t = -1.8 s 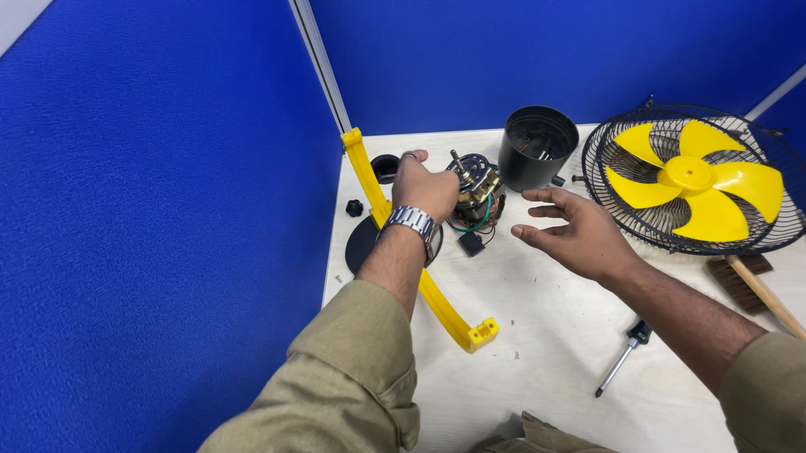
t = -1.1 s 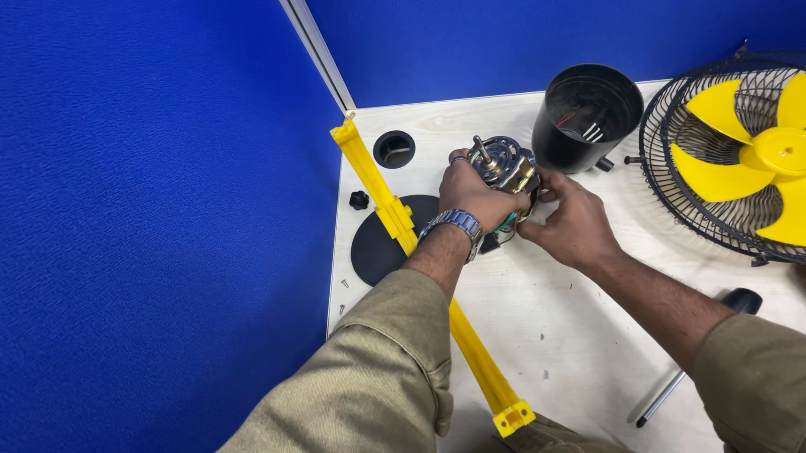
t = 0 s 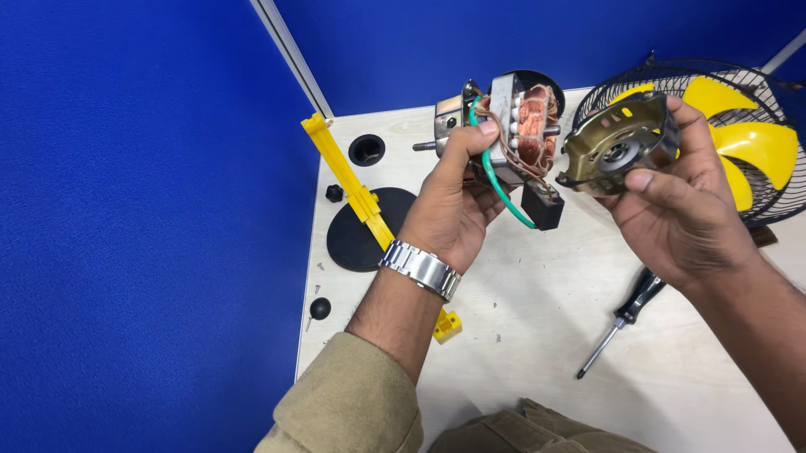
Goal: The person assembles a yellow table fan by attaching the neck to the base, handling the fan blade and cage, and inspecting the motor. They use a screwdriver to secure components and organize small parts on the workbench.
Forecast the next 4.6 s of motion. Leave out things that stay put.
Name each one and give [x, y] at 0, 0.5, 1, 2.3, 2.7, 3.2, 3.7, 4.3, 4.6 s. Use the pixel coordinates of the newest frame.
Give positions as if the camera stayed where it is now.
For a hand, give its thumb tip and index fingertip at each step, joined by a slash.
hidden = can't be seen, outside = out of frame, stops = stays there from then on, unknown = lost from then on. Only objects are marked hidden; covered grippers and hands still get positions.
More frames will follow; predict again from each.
metal fan motor with shaft and wires: [504, 128] [556, 134] [562, 134] [592, 139] [602, 149] [582, 158] [599, 140] [643, 128] [621, 129]
metal motor rear end cover: [620, 145] [646, 150] [652, 161] [685, 137] [690, 140] [661, 163] [707, 163] [767, 174] [732, 153]
left hand: [487, 133]/[505, 143] [572, 151]/[519, 155] [635, 169]/[516, 140] [645, 258]/[556, 98] [620, 272]/[596, 73] [617, 232]/[534, 101] [662, 171]/[571, 83] [742, 171]/[615, 77] [706, 160]/[596, 78]
right hand: [625, 179]/[654, 100] [594, 218]/[635, 95] [615, 218]/[625, 107] [655, 181]/[619, 152] [682, 178]/[623, 168] [649, 214]/[619, 137] [626, 247]/[667, 92] [694, 246]/[690, 86] [731, 175]/[627, 153]

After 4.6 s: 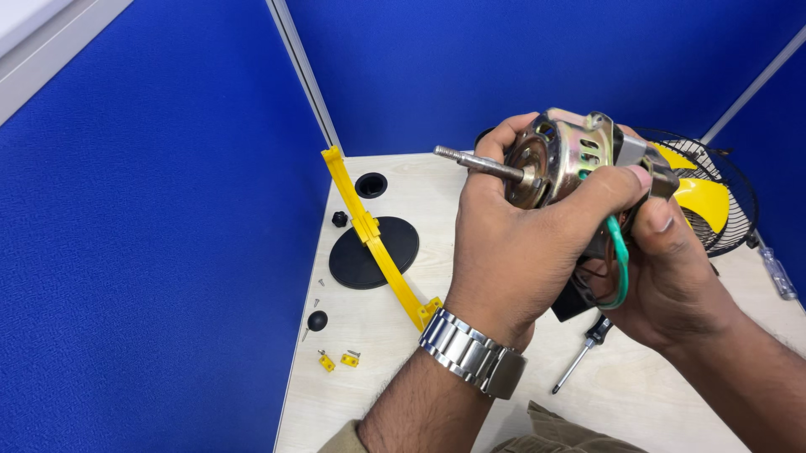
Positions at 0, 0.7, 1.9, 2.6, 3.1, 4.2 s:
metal fan motor with shaft and wires: [579, 164] [572, 158] [552, 173] [569, 176] [549, 184] [503, 170]
metal motor rear end cover: [659, 179] [656, 144] hidden [641, 164] [630, 192] [618, 161]
left hand: [629, 178]/[553, 122] [639, 169]/[553, 130] [623, 195]/[523, 134] [634, 218]/[548, 125] [609, 213]/[522, 126] [532, 171]/[461, 108]
right hand: [660, 195]/[586, 183] [647, 164]/[605, 105] [638, 146]/[559, 132] [662, 137]/[574, 134] [632, 136]/[552, 144] [639, 113]/[601, 123]

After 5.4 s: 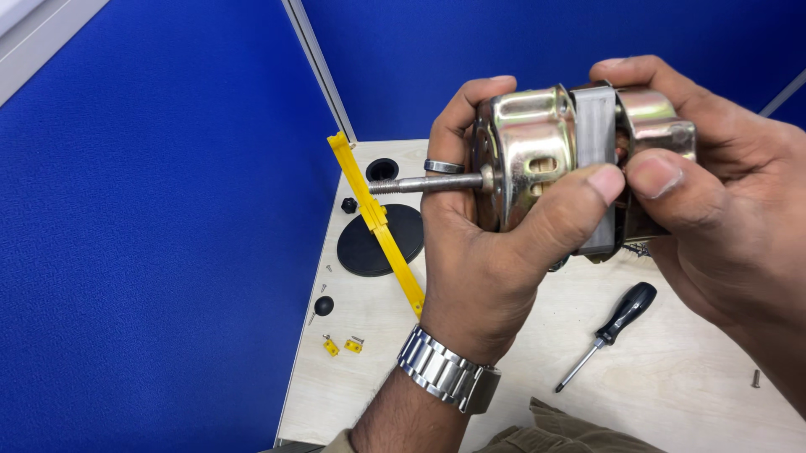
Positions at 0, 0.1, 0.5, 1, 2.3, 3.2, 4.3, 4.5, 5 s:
metal fan motor with shaft and wires: [548, 157] [548, 163] [561, 172] [567, 187] [542, 229] [533, 213] [507, 219] [497, 219] [492, 212]
metal motor rear end cover: [655, 145] [651, 146] [640, 154] [635, 160] [581, 185] [568, 174] [563, 178] [557, 182] [553, 184]
left hand: [613, 184]/[518, 97] [607, 191]/[520, 102] [634, 210]/[537, 117] [649, 207]/[536, 132] [495, 185]/[539, 168] [487, 173]/[525, 166] [467, 166]/[532, 154] [462, 172]/[536, 151] [455, 167]/[532, 148]
right hand: [643, 148]/[600, 91] [645, 146]/[591, 107] [658, 141]/[586, 112] [656, 151]/[584, 124] [641, 167]/[582, 140] [607, 211]/[575, 137] [572, 243]/[585, 100] [560, 254]/[571, 125] [535, 259]/[554, 106]

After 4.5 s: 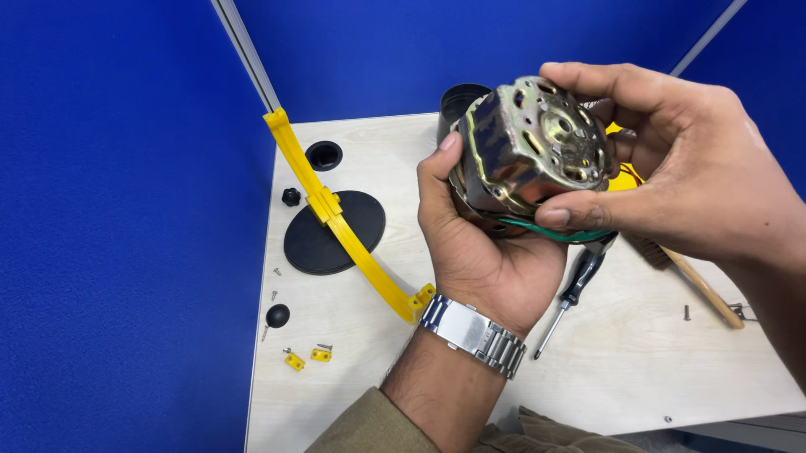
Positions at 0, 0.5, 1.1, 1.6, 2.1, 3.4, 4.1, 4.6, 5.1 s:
metal fan motor with shaft and wires: [481, 186] [478, 179] [558, 125] [585, 119] [607, 111] [522, 178] [508, 164] [503, 168] [490, 200]
metal motor rear end cover: [542, 141] [545, 140] [626, 98] [684, 80] [712, 64] [603, 100] [595, 102] [587, 113] [557, 115]
left hand: [443, 137]/[512, 111] [437, 131]/[511, 107] [544, 125]/[534, 118] [578, 128]/[520, 107] [494, 112]/[494, 113] [503, 129]/[517, 126] [525, 134]/[467, 138] [522, 139]/[469, 138] [469, 167]/[493, 150]
right hand: [551, 215]/[550, 79] [532, 222]/[539, 56] [597, 138]/[561, 102] [654, 118]/[579, 90] [645, 111]/[619, 79] [719, 47]/[572, 83] [677, 10]/[564, 62] [623, 73]/[545, 79] [536, 174]/[537, 63]

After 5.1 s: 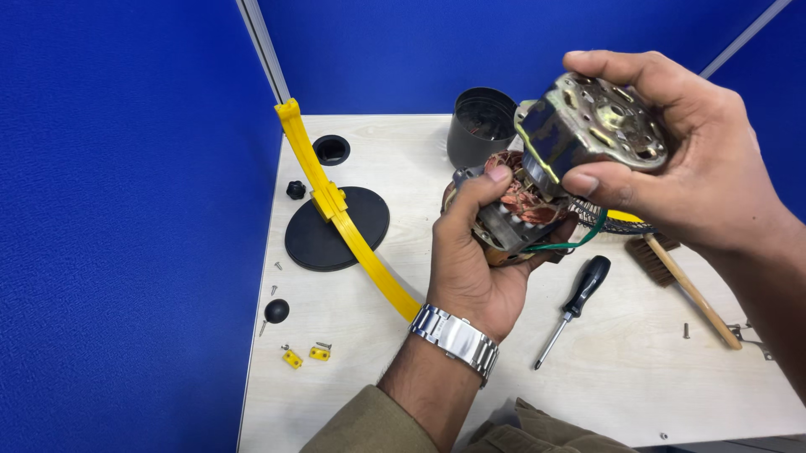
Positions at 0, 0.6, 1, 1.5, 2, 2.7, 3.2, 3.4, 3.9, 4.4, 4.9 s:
metal fan motor with shaft and wires: [514, 208] [523, 216] [513, 194] [559, 195] [543, 173] [516, 196] [513, 206] [505, 209] [518, 221] [519, 219] [537, 180]
metal motor rear end cover: [594, 128] [636, 150] [577, 125] [645, 131] [624, 112] [568, 137] [562, 149] [550, 152] [558, 167] [580, 184] [602, 185]
left hand: [499, 172]/[518, 158] [514, 181]/[547, 146] [514, 166]/[491, 143] [512, 179]/[535, 147] [478, 158]/[522, 138] [452, 186]/[498, 175] [452, 189]/[502, 176] [447, 193]/[497, 178] [458, 207]/[515, 189] [464, 185]/[510, 200] [628, 200]/[521, 156]
right hand: [569, 186]/[578, 74] [599, 242]/[631, 60] [696, 140]/[653, 127] [729, 122]/[634, 89] outside/[717, 153] [776, 96]/[679, 113] outside/[715, 121] [762, 96]/[663, 149] [691, 117]/[606, 115] [620, 162]/[556, 164] [624, 196]/[578, 163]

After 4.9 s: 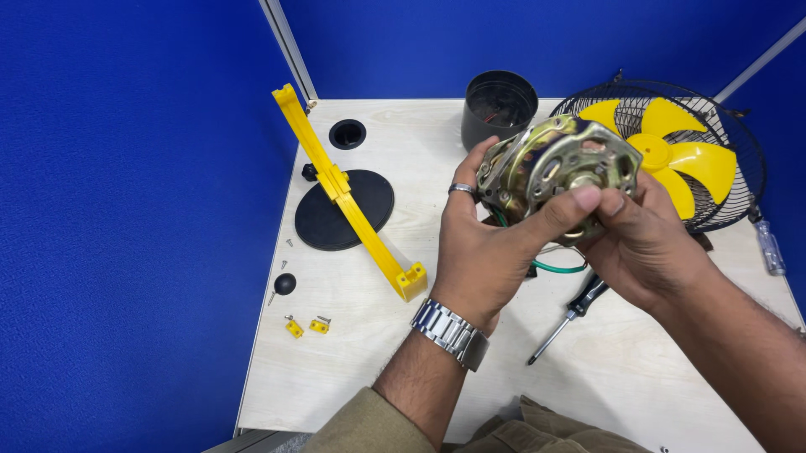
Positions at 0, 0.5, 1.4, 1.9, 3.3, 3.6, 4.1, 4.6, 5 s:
metal fan motor with shaft and wires: [516, 170] [543, 140] [563, 150] [578, 155] [525, 158] [516, 155] [532, 168] [527, 172] [507, 181]
metal motor rear end cover: [582, 176] [580, 177] [627, 176] [637, 177] [608, 149] [599, 148] [604, 172] [598, 174] [568, 173]
left hand: [589, 191]/[505, 145] [608, 221]/[534, 126] [583, 180]/[558, 102] [568, 182]/[544, 120] [576, 169]/[484, 87] [564, 163]/[493, 95] [553, 163]/[513, 108] [570, 179]/[517, 123] [521, 172]/[480, 133]
right hand: [603, 189]/[569, 154] [615, 206]/[608, 105] [666, 169]/[611, 115] [630, 151]/[582, 121] [600, 217]/[575, 95] [592, 204]/[565, 100] [641, 84]/[585, 207] [596, 96]/[569, 189] [572, 243]/[540, 105]

